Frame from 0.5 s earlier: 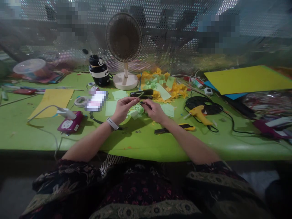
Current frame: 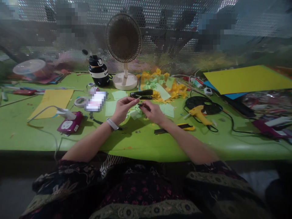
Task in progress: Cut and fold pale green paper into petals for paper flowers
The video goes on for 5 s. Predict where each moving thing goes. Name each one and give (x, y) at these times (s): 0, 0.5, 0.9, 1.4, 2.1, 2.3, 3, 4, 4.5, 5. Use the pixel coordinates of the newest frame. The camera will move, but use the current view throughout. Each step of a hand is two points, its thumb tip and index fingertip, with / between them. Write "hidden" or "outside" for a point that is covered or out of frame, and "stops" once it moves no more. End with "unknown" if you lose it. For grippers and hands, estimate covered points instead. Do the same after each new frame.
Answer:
pale green folded paper piece: (139, 98) (139, 98) (138, 97) (138, 98) (138, 99) (138, 99) (137, 99) (131, 95) (141, 103) (143, 103)
black-handled scissors: (144, 106) (144, 106) (143, 105) (143, 106) (143, 106) (143, 105) (144, 105) (145, 106) (150, 112) (150, 112)
left hand: (138, 101)/(136, 101) (138, 101)/(136, 101) (138, 100)/(136, 101) (138, 101)/(135, 101) (138, 101)/(136, 101) (138, 101)/(137, 100) (137, 100)/(135, 100) (131, 95)/(130, 96) (139, 103)/(137, 104) (137, 97)/(140, 103)
right hand: (139, 107)/(141, 108) (138, 108)/(141, 108) (139, 106)/(142, 108) (138, 108)/(140, 108) (139, 107)/(141, 107) (140, 105)/(142, 107) (140, 106)/(142, 108) (142, 108)/(144, 109) (142, 105)/(143, 106) (143, 102)/(145, 104)

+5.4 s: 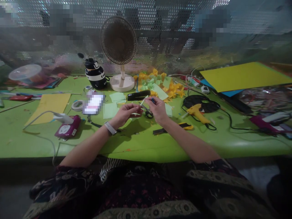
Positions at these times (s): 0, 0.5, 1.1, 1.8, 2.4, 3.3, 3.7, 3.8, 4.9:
pale green folded paper piece: (144, 101) (143, 101) (139, 97) (140, 99) (139, 100) (138, 99) (135, 98) stops
black-handled scissors: (147, 113) (147, 113) (147, 113) hidden hidden (143, 108) (143, 107) stops
left hand: (140, 107)/(140, 108) (139, 105)/(138, 106) (137, 103)/(137, 102) (137, 105)/(135, 105) (137, 105)/(137, 104) (137, 103)/(136, 102) (135, 102)/(132, 103) stops
right hand: (144, 99)/(146, 102) (143, 99)/(144, 102) (139, 104)/(143, 111) (139, 106)/(145, 112) (139, 107)/(144, 113) (138, 107)/(138, 110) (138, 108)/(137, 107) stops

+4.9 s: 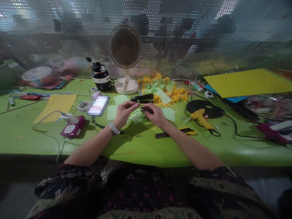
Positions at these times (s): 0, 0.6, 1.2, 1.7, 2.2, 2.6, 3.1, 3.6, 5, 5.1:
black-handled scissors: (146, 109) (147, 109) (145, 109) (146, 109) (145, 110) (147, 110) (146, 110) (147, 109) (152, 115) (152, 115)
right hand: (141, 110)/(142, 109) (140, 112)/(141, 109) (140, 111)/(143, 110) (139, 111)/(145, 111) (140, 112)/(141, 114) (140, 111)/(145, 112) (140, 111)/(143, 112) (141, 110)/(144, 112) (149, 106)/(149, 107) (147, 107)/(146, 108)

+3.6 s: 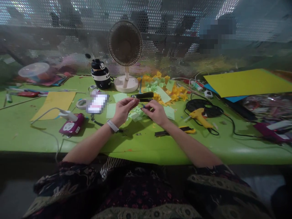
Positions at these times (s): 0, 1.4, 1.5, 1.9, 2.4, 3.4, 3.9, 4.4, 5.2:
pale green folded paper piece: (137, 99) (141, 102) (143, 104) (143, 105) (144, 106) (141, 108) (137, 104) (135, 103) (135, 101)
black-handled scissors: (146, 108) (151, 114) stops
left hand: (136, 100)/(134, 100) (140, 104)/(139, 104) (141, 106)/(140, 105) (144, 109)/(143, 107) (144, 111)/(143, 108) (143, 116)/(142, 112) (138, 106)/(136, 105) (137, 104)/(134, 104) (137, 101)/(133, 102)
right hand: (141, 108)/(144, 110) (149, 104)/(148, 105) (147, 105)/(146, 106) (145, 107)/(143, 106) (145, 107)/(143, 108) (155, 109)/(156, 110) (166, 103)/(166, 104) (190, 107)/(191, 105) (196, 118)/(205, 110)

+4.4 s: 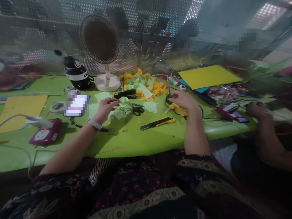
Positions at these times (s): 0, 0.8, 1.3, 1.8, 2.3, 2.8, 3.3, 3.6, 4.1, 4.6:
yellow hot glue gun: (177, 109) (176, 104) (169, 87) (130, 103) (132, 104) (133, 104) (134, 104) stops
right hand: (169, 100)/(170, 98) (175, 109)/(181, 101) (164, 93)/(169, 91) (132, 113)/(135, 109) (131, 115)/(136, 112) (132, 114)/(138, 112) stops

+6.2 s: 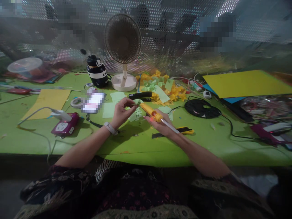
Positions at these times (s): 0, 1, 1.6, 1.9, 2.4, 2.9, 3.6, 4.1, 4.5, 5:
pale green folded paper piece: (138, 102) (136, 100) (137, 101) (135, 99) (134, 99) (136, 100) (143, 107) stops
yellow hot glue gun: (152, 113) (181, 112) (193, 112) (194, 116) stops
left hand: (138, 106)/(133, 104) (135, 103)/(131, 102) (134, 103)/(130, 102) (133, 102)/(129, 101) (132, 102)/(129, 102) (133, 104)/(132, 102) (141, 113)/(141, 111) stops
right hand: (145, 118)/(153, 119) (178, 116)/(183, 113) (190, 112)/(193, 109) (157, 113)/(156, 114) (144, 121)/(141, 121) (144, 119)/(143, 120) (145, 112)/(145, 114) (143, 112)/(143, 111) stops

